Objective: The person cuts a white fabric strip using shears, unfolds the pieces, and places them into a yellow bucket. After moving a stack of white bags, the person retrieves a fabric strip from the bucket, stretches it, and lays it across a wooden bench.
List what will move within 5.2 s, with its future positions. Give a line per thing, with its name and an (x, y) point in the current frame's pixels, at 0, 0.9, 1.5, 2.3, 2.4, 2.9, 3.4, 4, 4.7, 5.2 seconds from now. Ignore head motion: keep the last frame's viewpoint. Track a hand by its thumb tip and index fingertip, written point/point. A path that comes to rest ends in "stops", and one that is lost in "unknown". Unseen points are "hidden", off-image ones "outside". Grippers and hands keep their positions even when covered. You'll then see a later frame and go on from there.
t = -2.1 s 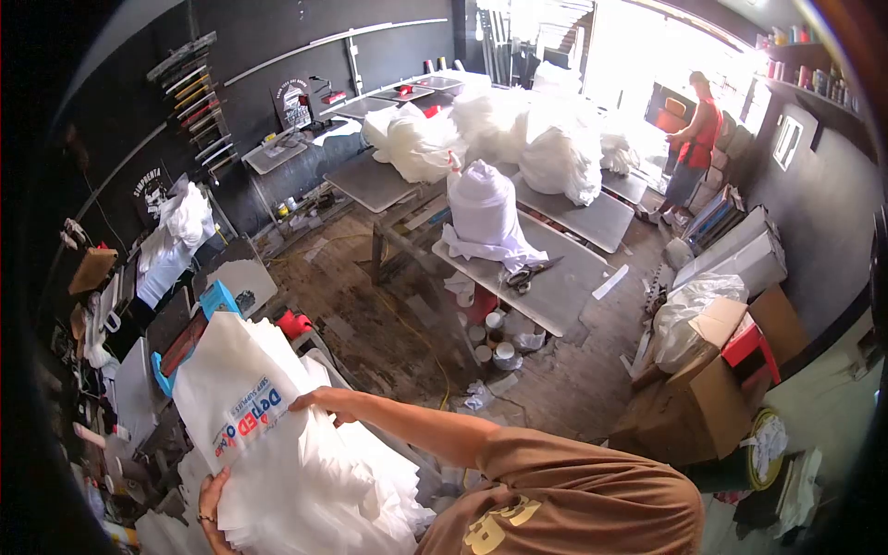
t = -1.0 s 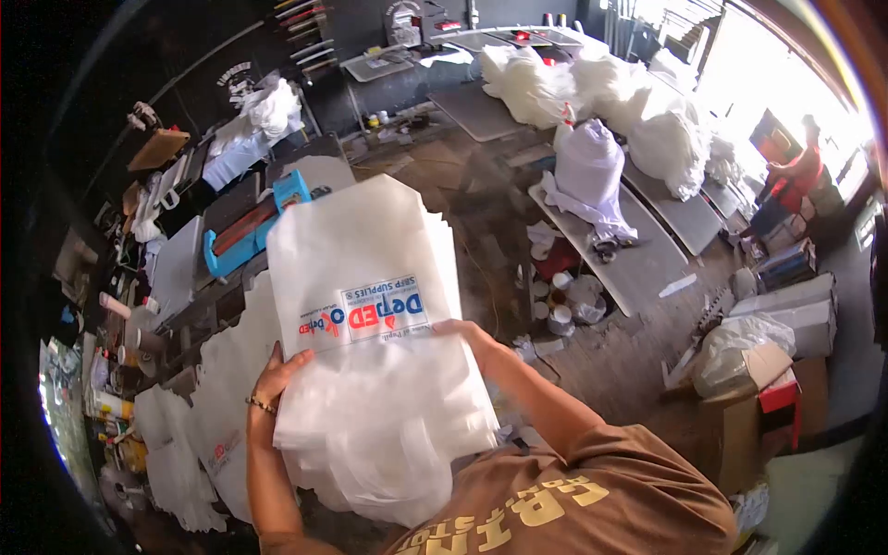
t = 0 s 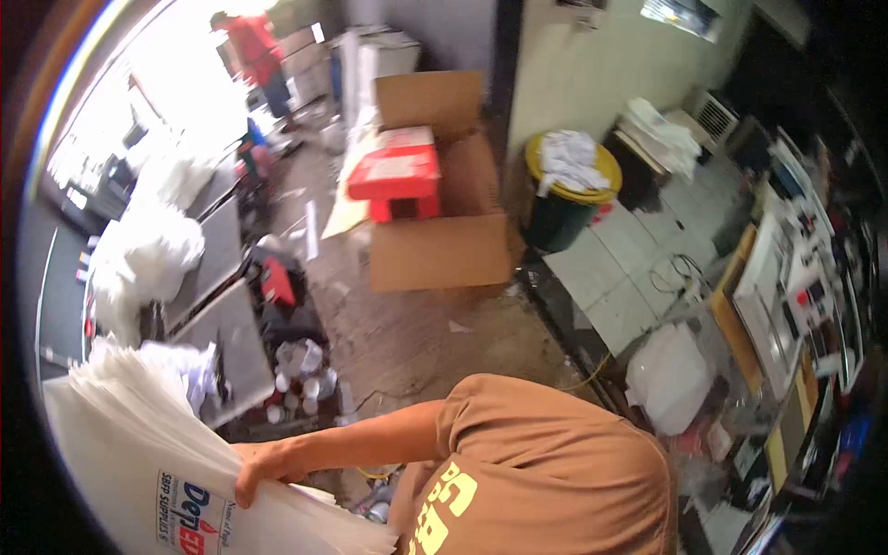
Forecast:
stack of white printed tote bags: (187, 479) (716, 130) (682, 129) (736, 90) (733, 88) (752, 91) (798, 136) (794, 160) (781, 138) hidden
left hand: (167, 533)/(140, 498) (611, 92)/(612, 83) (626, 117)/(628, 120) (695, 86)/(694, 91) (695, 87)/(694, 91) (721, 88)/(722, 96) (779, 138)/(778, 140) (777, 173)/(765, 172) (703, 161)/(699, 163) (605, 185)/(597, 188)
right hand: (248, 505)/(198, 477) (712, 210)/(694, 189) (688, 176)/(677, 177) (744, 109)/(738, 108) (741, 107)/(736, 106) (757, 100)/(753, 100) (805, 158)/(801, 159) (805, 179)/(805, 183) (761, 131)/(759, 128) (715, 166)/(712, 167)

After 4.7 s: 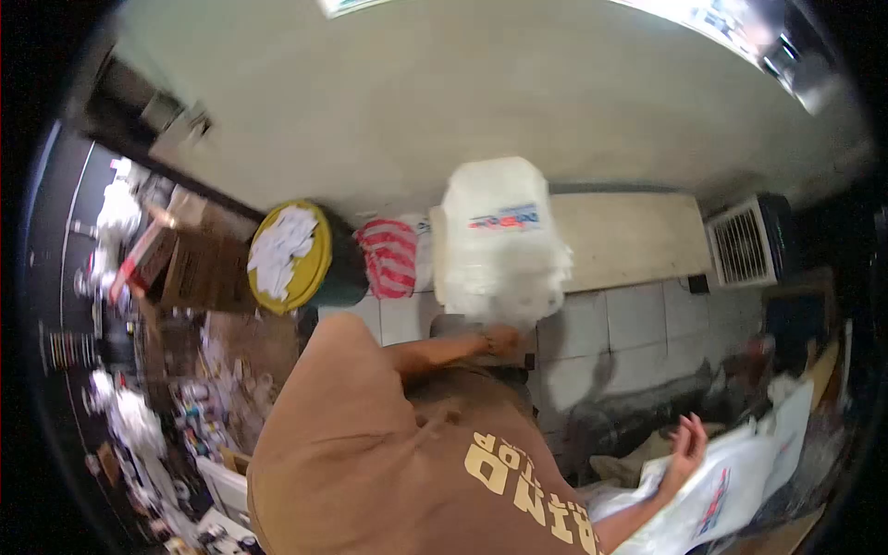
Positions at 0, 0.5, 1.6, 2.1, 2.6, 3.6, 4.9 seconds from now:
long white fabric strip: hidden hidden hidden (275, 273) (213, 252) hidden (583, 240)
left hand: (512, 348)/(504, 344) (324, 291)/(318, 289) (304, 234)/(304, 229) (270, 282)/(266, 285) (198, 259)/(198, 257) unknown
right hand: (685, 428)/(694, 413) (527, 373)/(528, 368) (502, 329)/(511, 328) (509, 331)/(515, 330) (476, 305)/(485, 303) unknown

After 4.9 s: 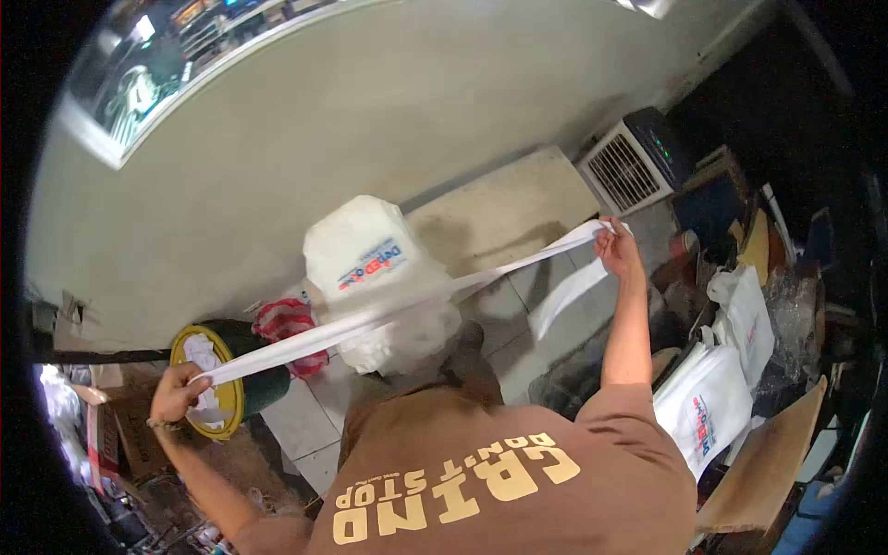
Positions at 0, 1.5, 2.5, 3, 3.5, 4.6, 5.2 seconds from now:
long white fabric strip: (423, 298) (550, 234) (534, 198) (527, 195) (526, 207) (609, 167) (535, 203)
left hand: (208, 380)/(202, 386) (458, 267)/(457, 280) (446, 233)/(447, 245) (462, 221)/(461, 232) (487, 218)/(475, 209) (626, 141)/(618, 136) (505, 233)/(496, 218)
right hand: (617, 214)/(605, 215) (619, 181)/(612, 188) (591, 162)/(594, 166) (583, 180)/(581, 187) (677, 144)/(683, 143) (686, 178)/(687, 180) (628, 232)/(628, 236)

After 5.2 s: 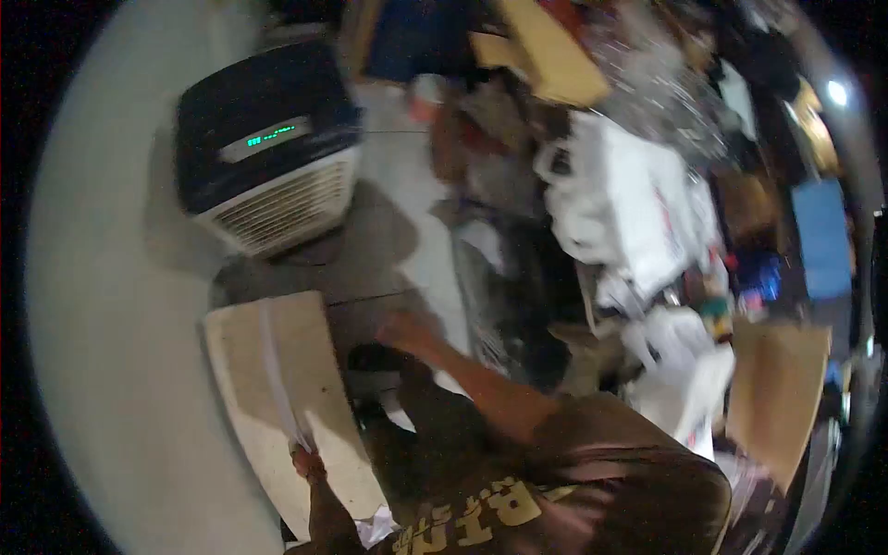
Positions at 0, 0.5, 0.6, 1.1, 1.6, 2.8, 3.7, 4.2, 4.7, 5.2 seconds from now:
stack of white printed tote bags: (683, 382) (683, 382) (683, 382) (679, 445) (650, 430) (645, 438) (660, 430) (656, 440) stops
long white fabric strip: (280, 388) (539, 535) (621, 532) (649, 504) (652, 488) hidden (607, 509) (592, 548) outside outside
left hand: (314, 441)/(293, 442) (462, 508)/(451, 496) (497, 503)/(483, 486) (719, 436)/(733, 429) (691, 420)/(687, 417) (689, 427)/(687, 401) (690, 409)/(688, 407) (690, 472)/(700, 485) outside outside
right hand: (380, 330)/(385, 314) (460, 502)/(441, 483) (526, 516)/(520, 500) (609, 498)/(595, 492) (636, 471)/(610, 457) (637, 465)/(613, 460) (651, 456)/(632, 450) (547, 528)/(548, 530) outside outside

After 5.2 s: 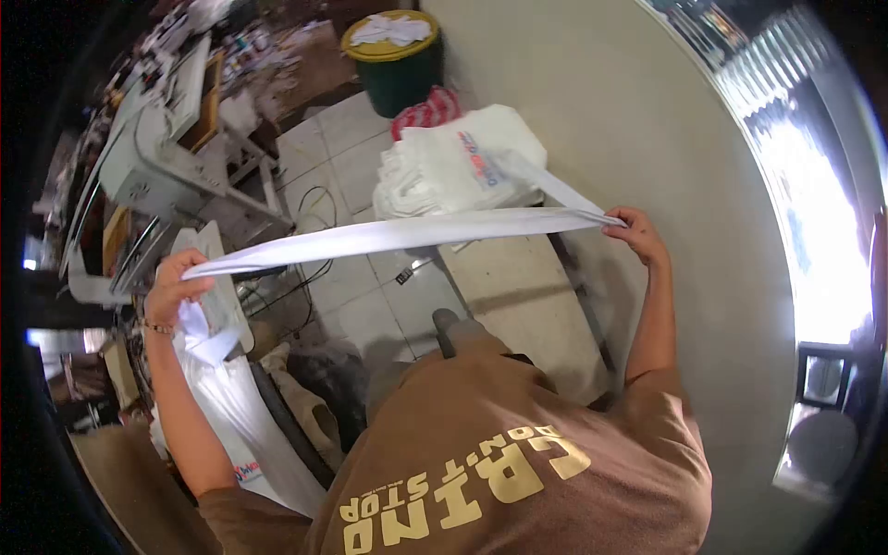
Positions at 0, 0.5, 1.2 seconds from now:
long white fabric strip: (409, 232) (472, 273) (481, 275)
left hand: (201, 271)/(199, 266) (327, 269)/(315, 280) (396, 314)/(390, 317)
right hand: (603, 227)/(604, 222) (617, 278)/(617, 276) (562, 233)/(563, 230)

